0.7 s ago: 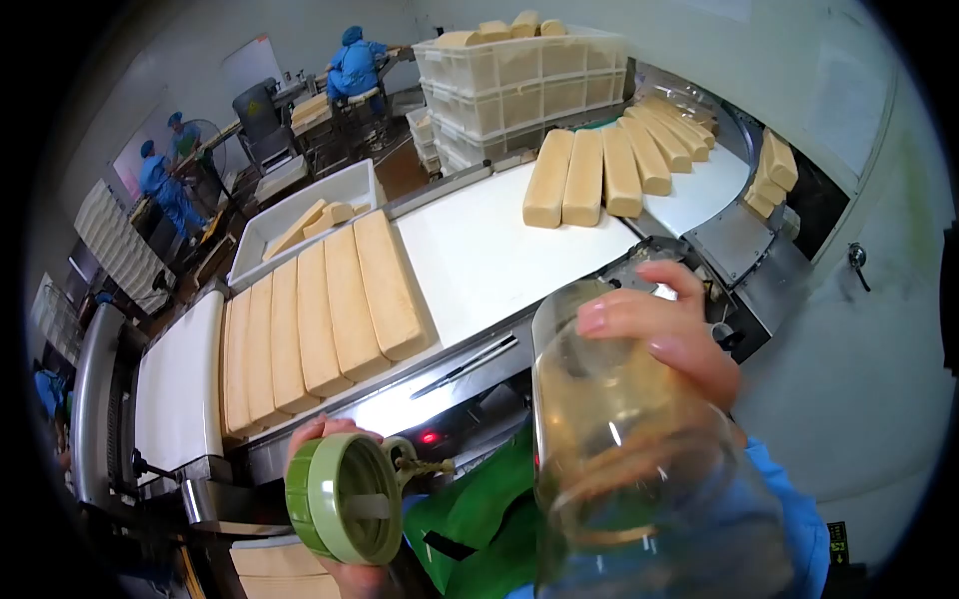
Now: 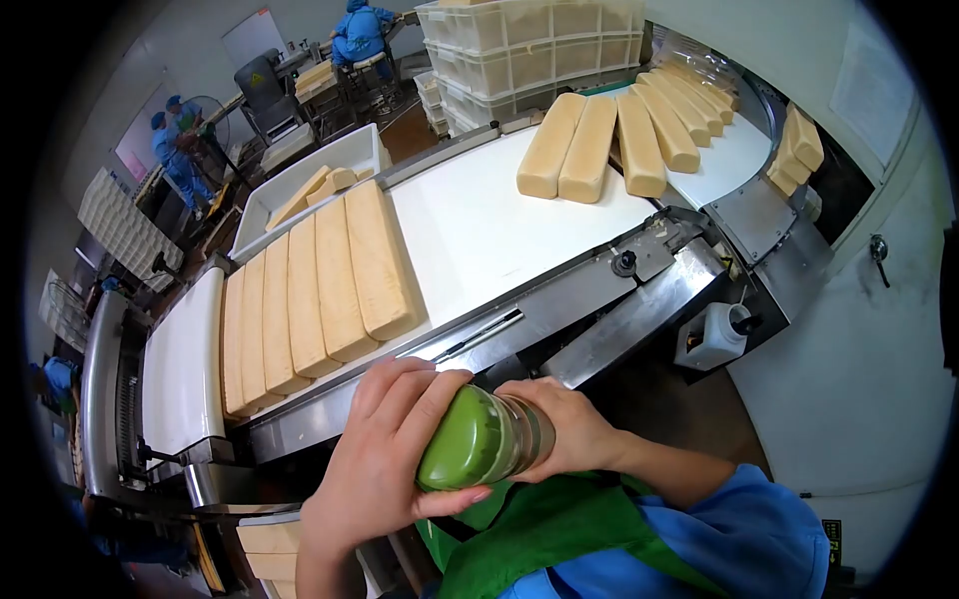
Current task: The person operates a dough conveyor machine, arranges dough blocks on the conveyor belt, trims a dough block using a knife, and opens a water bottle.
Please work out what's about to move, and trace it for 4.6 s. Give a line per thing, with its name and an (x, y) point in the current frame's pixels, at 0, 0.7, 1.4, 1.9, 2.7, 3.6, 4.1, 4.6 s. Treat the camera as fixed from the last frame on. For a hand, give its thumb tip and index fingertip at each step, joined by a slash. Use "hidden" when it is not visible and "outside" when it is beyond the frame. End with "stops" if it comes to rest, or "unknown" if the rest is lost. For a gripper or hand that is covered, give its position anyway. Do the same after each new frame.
clear water bottle: (521, 431) (515, 433) (522, 436) (542, 446) (812, 238) (798, 237) stops
green bottle lid with strap: (462, 440) (467, 416) (493, 422) (539, 422) (844, 199) (829, 198) stops
long beige dough block: (550, 145) (550, 145) (550, 145) (550, 145) (550, 145) (492, 147) (466, 196) (441, 238)
long beige dough block: (589, 148) (589, 148) (589, 148) (589, 148) (589, 148) (589, 148) (589, 148) (501, 177)
left hand: (495, 491)/(460, 380) (483, 468)/(443, 392) (483, 465)/(463, 376) (533, 475)/(513, 392) (474, 298)/(465, 270) (364, 374)/(347, 367) (372, 367)/(357, 363) (356, 370)/(351, 373)
right hand: (513, 472)/(503, 387) (508, 476)/(500, 395) (517, 478)/(505, 396) (536, 482)/(519, 407) (805, 221)/(826, 222) (477, 196)/(475, 161) (450, 256)/(449, 238) (492, 228)/(519, 187)

